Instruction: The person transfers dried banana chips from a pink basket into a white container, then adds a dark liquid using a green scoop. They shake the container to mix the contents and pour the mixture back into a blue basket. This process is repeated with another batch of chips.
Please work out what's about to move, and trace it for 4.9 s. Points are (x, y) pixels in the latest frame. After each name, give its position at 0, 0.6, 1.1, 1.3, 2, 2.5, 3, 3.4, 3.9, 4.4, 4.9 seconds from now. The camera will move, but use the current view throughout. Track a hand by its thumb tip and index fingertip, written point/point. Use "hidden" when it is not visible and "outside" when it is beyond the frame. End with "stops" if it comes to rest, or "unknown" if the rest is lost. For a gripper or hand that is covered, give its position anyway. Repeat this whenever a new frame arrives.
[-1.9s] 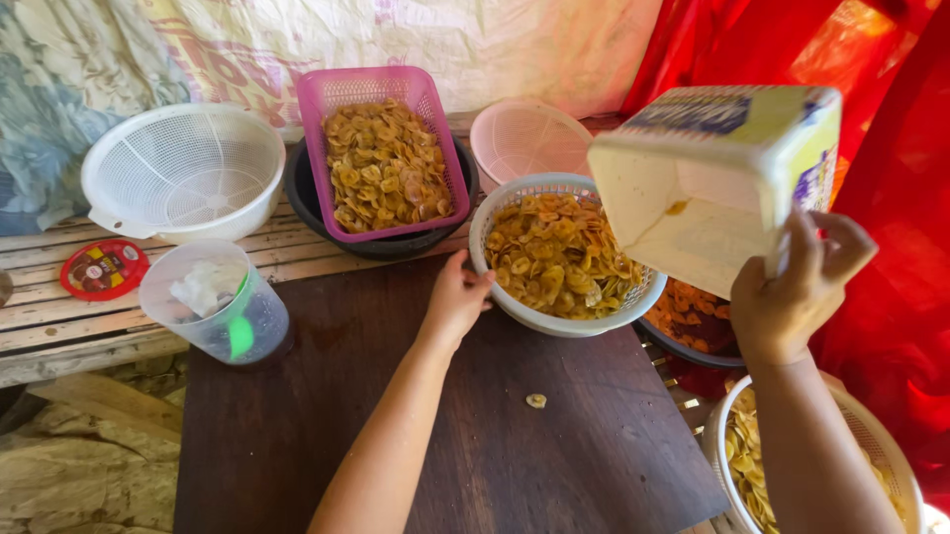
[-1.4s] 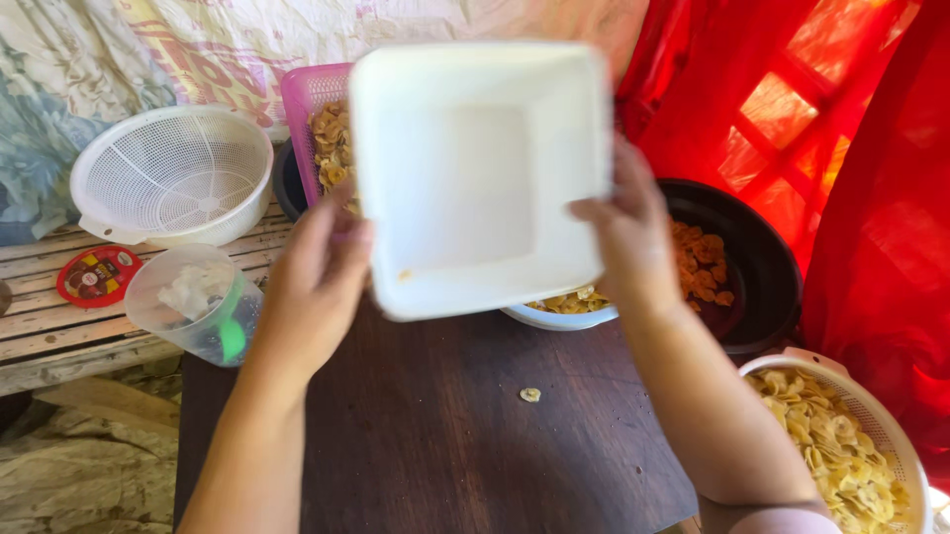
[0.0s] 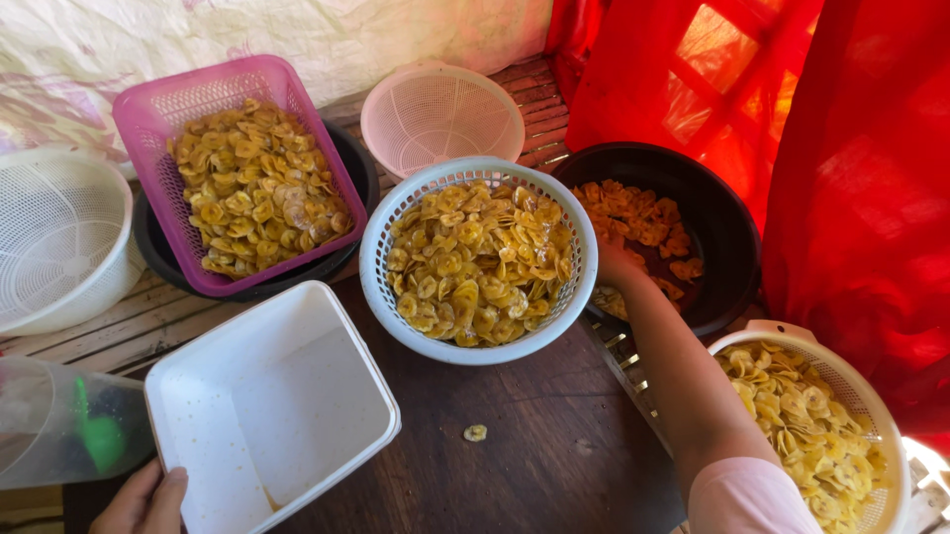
handful of banana chips: hidden hidden (640, 244) (644, 241) (434, 197) (307, 398) stops
left hand: (181, 473)/(176, 450) (154, 442)/(142, 424) (158, 443)/(126, 429) (161, 446)/(128, 430) (155, 447)/(141, 437) (172, 423)/(152, 401) (174, 425)/(154, 406) (186, 424)/(166, 403) stops
right hand: (566, 270)/(582, 223) (589, 267)/(600, 238) (639, 216)/(636, 216) (643, 213)/(637, 216) (418, 189)/(397, 167) (215, 458)/(220, 370) (604, 176)/(602, 166) (573, 270)/(579, 273) (558, 277)/(567, 249) (593, 296)/(592, 259) (594, 297)/(594, 279)

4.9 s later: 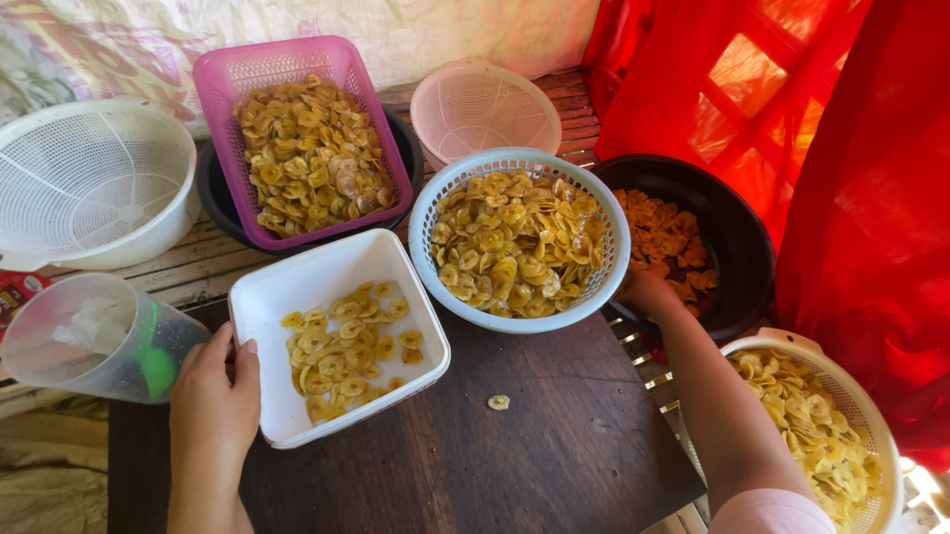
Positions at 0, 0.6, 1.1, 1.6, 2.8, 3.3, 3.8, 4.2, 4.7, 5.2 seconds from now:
clear plastic pitcher: (101, 338) (101, 338) (101, 338) (101, 338) (101, 338) (101, 338) (101, 338) (131, 339) (154, 329) (152, 299)
green plastic scoop: (154, 359) (154, 359) (154, 359) (154, 359) (154, 359) (154, 359) (154, 359) (154, 359) (202, 315) (271, 255)
handful of banana chips: hidden (685, 269) (541, 179) (321, 346) hidden hidden hidden hidden hidden hidden
small handful of banana chips: hidden hidden hidden hidden hidden (685, 248) (363, 277) hidden hidden hidden
left hand: (250, 345)/(235, 325) (249, 343)/(233, 323) (241, 338)/(226, 321) (232, 336)/(213, 311) (232, 334)/(216, 316) (230, 333)/(215, 314) (35, 346)/outside (60, 328)/(55, 335) (115, 329)/(114, 326) (195, 265)/(190, 266)
right hand: (614, 297)/(616, 281) (679, 235)/(673, 236) (528, 176)/(522, 149) (310, 303)/(306, 266) (623, 269)/(631, 259) (676, 237)/(686, 229) (368, 281)/(355, 258) (160, 331)/(146, 305) (208, 318)/(208, 302) (270, 266)/(268, 251)

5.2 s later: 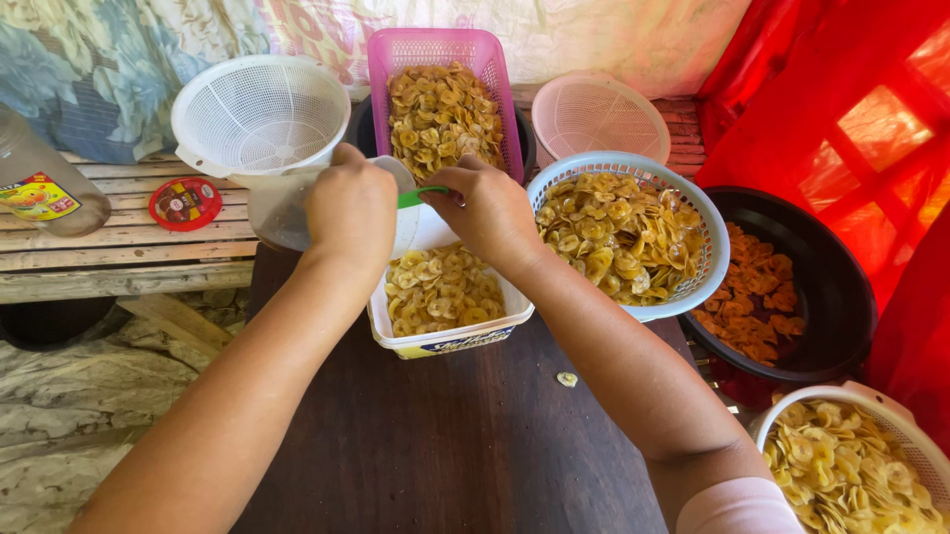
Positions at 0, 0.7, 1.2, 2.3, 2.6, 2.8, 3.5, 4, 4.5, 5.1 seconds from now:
white square plastic tub: (448, 276) (448, 276) (448, 276) (448, 276) (448, 276) (448, 276) (438, 270) (445, 272) (422, 252) (438, 250)
clear plastic pitcher: (327, 211) (334, 206) (333, 204) (341, 206) (340, 209) (325, 204) (265, 237) stops
green plastic scoop: (414, 197) (460, 192) (486, 204) (501, 219) (500, 216) (477, 196) (265, 255) stops
left hand: (359, 192)/(355, 193) (394, 192)/(382, 187) (392, 194)/(380, 177) (393, 213)/(387, 181) (395, 209)/(385, 181) (386, 212)/(378, 188) (222, 206)/(215, 225) (368, 259)/(343, 256) (347, 245)/(348, 259) (362, 249)/(368, 241)
right hand: (428, 199)/(428, 187) (476, 195)/(481, 182) (535, 200)/(534, 197) (559, 216)/(561, 211) (564, 211)/(560, 208) (549, 193)/(546, 198) (457, 228)/(464, 208) (492, 270)/(507, 253) (491, 254)/(502, 204) (520, 258)/(524, 198)

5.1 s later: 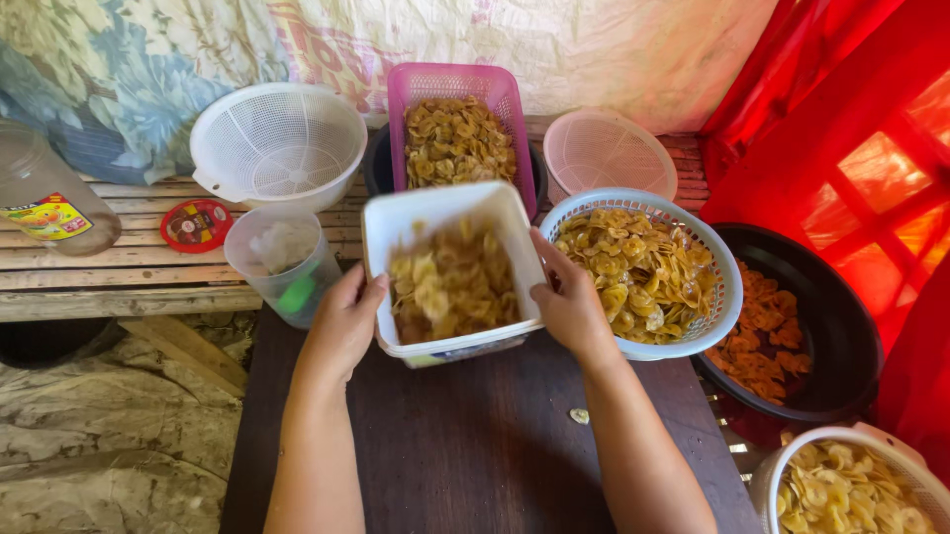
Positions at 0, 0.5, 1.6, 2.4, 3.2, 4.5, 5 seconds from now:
white square plastic tub: (456, 273) (450, 255) (450, 267) (457, 278) (461, 279) (456, 270) (460, 252)
right hand: (542, 285)/(546, 225) (538, 297)/(543, 235) (539, 300)/(542, 238) (543, 296)/(544, 238) (545, 299)/(547, 240) stops

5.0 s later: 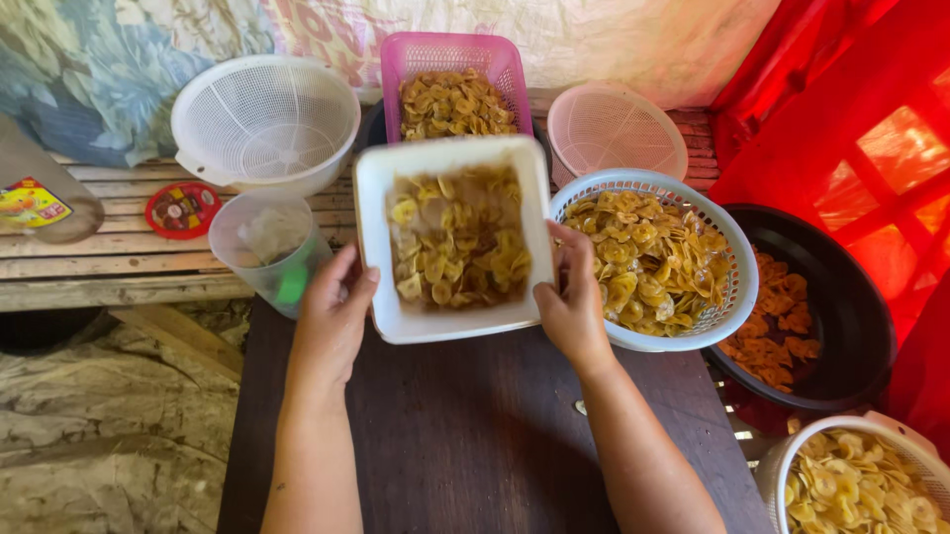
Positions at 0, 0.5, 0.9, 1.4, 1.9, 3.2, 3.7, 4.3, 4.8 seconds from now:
white square plastic tub: (456, 239) (454, 231) (459, 256) (459, 263) (457, 273) (455, 270) (454, 256) (455, 270) (453, 265)
left hand: (379, 274)/(376, 244) (377, 274)/(376, 248) (381, 276)/(378, 244) (381, 277)/(382, 250) (382, 279)/(381, 253) (380, 280)/(381, 257) stops

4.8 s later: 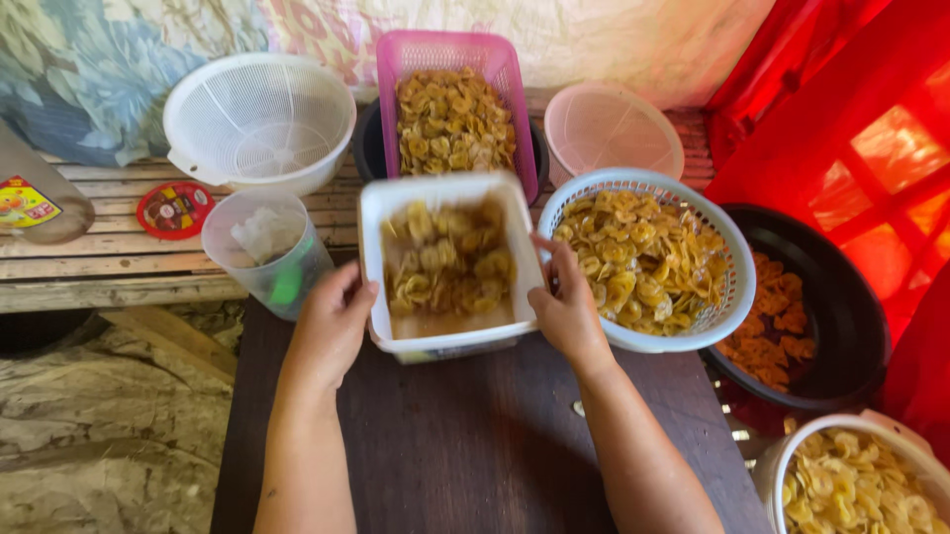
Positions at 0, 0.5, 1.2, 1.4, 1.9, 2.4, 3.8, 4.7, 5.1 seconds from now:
white square plastic tub: (451, 266) (448, 243) (450, 251) (452, 275) (449, 261) (458, 233) (462, 244) (455, 275) (456, 247)

